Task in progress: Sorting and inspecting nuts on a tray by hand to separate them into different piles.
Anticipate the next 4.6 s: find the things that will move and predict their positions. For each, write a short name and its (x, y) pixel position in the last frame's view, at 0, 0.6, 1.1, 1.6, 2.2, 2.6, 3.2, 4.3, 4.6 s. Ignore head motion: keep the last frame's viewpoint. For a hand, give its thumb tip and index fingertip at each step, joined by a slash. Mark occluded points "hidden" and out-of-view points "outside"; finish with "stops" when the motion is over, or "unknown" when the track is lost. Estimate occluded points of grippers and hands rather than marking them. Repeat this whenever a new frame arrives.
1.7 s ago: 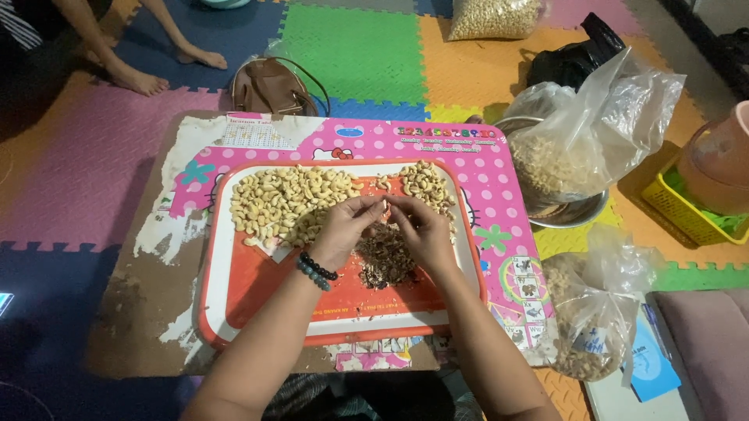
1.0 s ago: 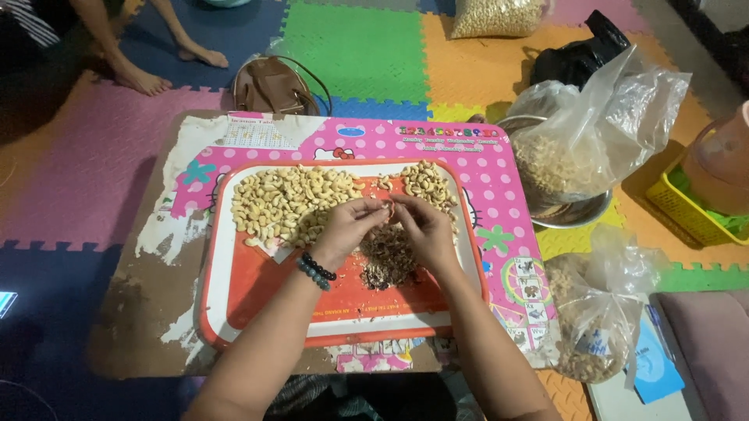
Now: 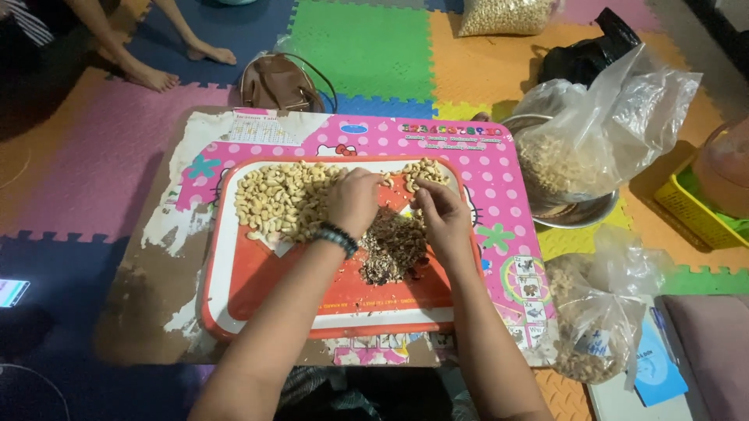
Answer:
cashew nut: (386, 181) (407, 191) (404, 203) (400, 202) (393, 192) (393, 194) (389, 190) stops
left hand: (375, 187)/(382, 184) (406, 191)/(401, 188) (401, 206)/(401, 200) (399, 205)/(397, 200) (392, 196)/(390, 189) (394, 197)/(391, 191) (389, 194)/(387, 193) (389, 190)/(388, 186) (386, 188)/(384, 187)
right hand: (420, 189)/(416, 179) (419, 190)/(432, 163) (406, 203)/(424, 173) (403, 205)/(415, 177) (399, 203)/(396, 184) (403, 199)/(397, 183) (400, 206)/(396, 188) (398, 202)/(394, 184) (393, 204)/(390, 188)

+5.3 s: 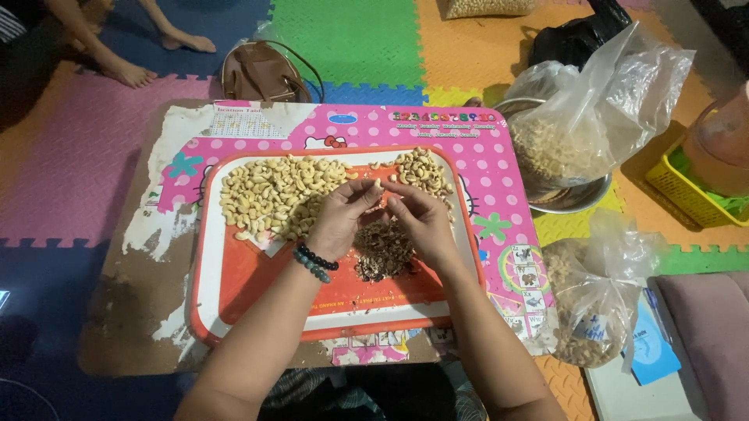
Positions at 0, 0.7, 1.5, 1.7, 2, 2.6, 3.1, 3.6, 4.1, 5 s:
cashew nut: (378, 184) (379, 183) (380, 185) (379, 187) (379, 188) (377, 187) (336, 174) hidden hidden hidden
left hand: (381, 184)/(379, 184) (381, 183)/(384, 181) (384, 191)/(379, 184) (380, 190)/(377, 184) (379, 189)/(377, 181) (372, 190)/(375, 176) (337, 182)/(339, 170) (379, 168)/(377, 167) (378, 192)/(379, 188) (383, 197)/(382, 192)
right hand: (387, 198)/(384, 183) (394, 195)/(385, 184) (390, 201)/(385, 187) (391, 200)/(384, 188) (391, 198)/(384, 189) (387, 202)/(384, 183) (420, 182)/(415, 168) (425, 178)/(422, 165) (393, 196)/(391, 178) (396, 199)/(389, 188)

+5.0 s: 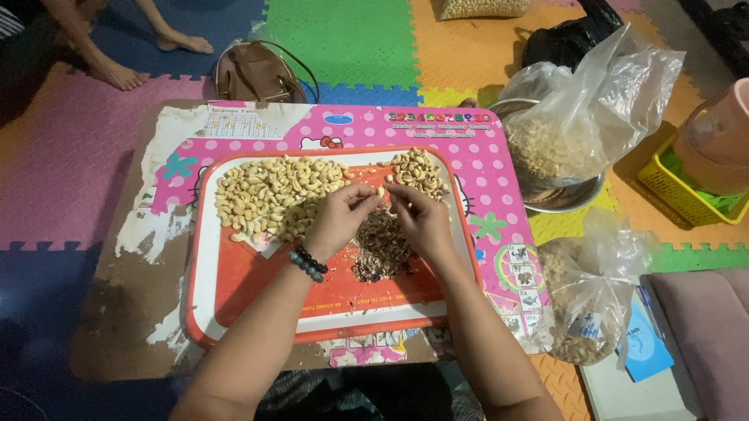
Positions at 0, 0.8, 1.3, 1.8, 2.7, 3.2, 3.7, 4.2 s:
left hand: (381, 197)/(381, 192) (372, 192)/(373, 185) (378, 197)/(377, 185) (374, 194)/(376, 185) (376, 195)/(373, 184) (379, 195)/(373, 186) (375, 193)/(374, 190) (368, 186)/(370, 178)

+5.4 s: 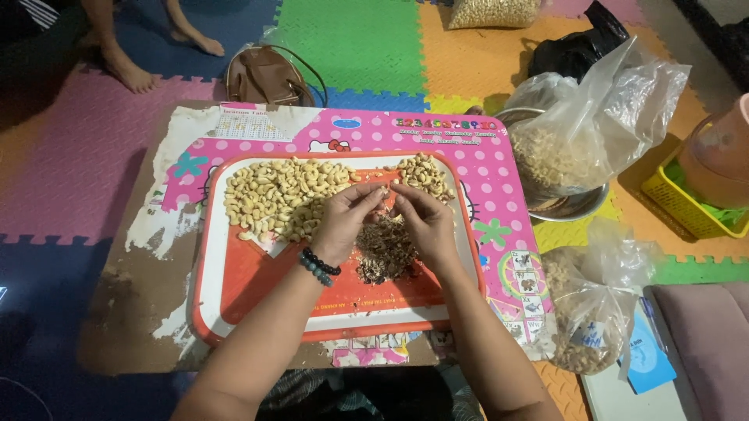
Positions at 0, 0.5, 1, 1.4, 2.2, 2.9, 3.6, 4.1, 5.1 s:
cashew nut: (385, 189) (384, 188) (387, 192) (384, 190) (387, 193) (347, 172) hidden hidden hidden
left hand: (382, 191)/(383, 188) (383, 192)/(383, 189) (384, 194)/(384, 192) (384, 194)/(381, 186) (385, 196)/(383, 189) (347, 178)/(345, 168) (381, 230)/(385, 224) (379, 196)/(382, 184) (389, 197)/(385, 187)
right hand: (399, 198)/(393, 186) (392, 203)/(389, 189) (400, 199)/(394, 189) (393, 202)/(390, 186) (394, 202)/(389, 192) (405, 191)/(401, 180) (431, 180)/(430, 168) (403, 198)/(399, 183) (393, 201)/(389, 190)

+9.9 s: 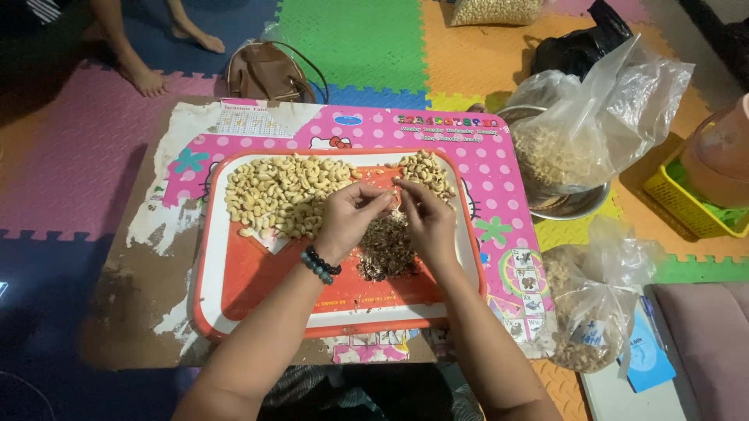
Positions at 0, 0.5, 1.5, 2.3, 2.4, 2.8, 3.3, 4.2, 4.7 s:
left hand: (389, 194)/(386, 190) (381, 193)/(381, 190) (377, 190)/(383, 191) (384, 193)/(381, 185) (382, 192)/(380, 184) (381, 189)/(378, 181) (354, 188)/(362, 182) (382, 193)/(384, 186) (378, 190)/(380, 181)
right hand: (401, 192)/(396, 180) (392, 201)/(390, 184) (396, 199)/(390, 188) (395, 200)/(393, 190) (398, 199)/(394, 190) (390, 203)/(390, 186) (413, 211)/(413, 205) (404, 197)/(398, 182) (398, 203)/(392, 184)

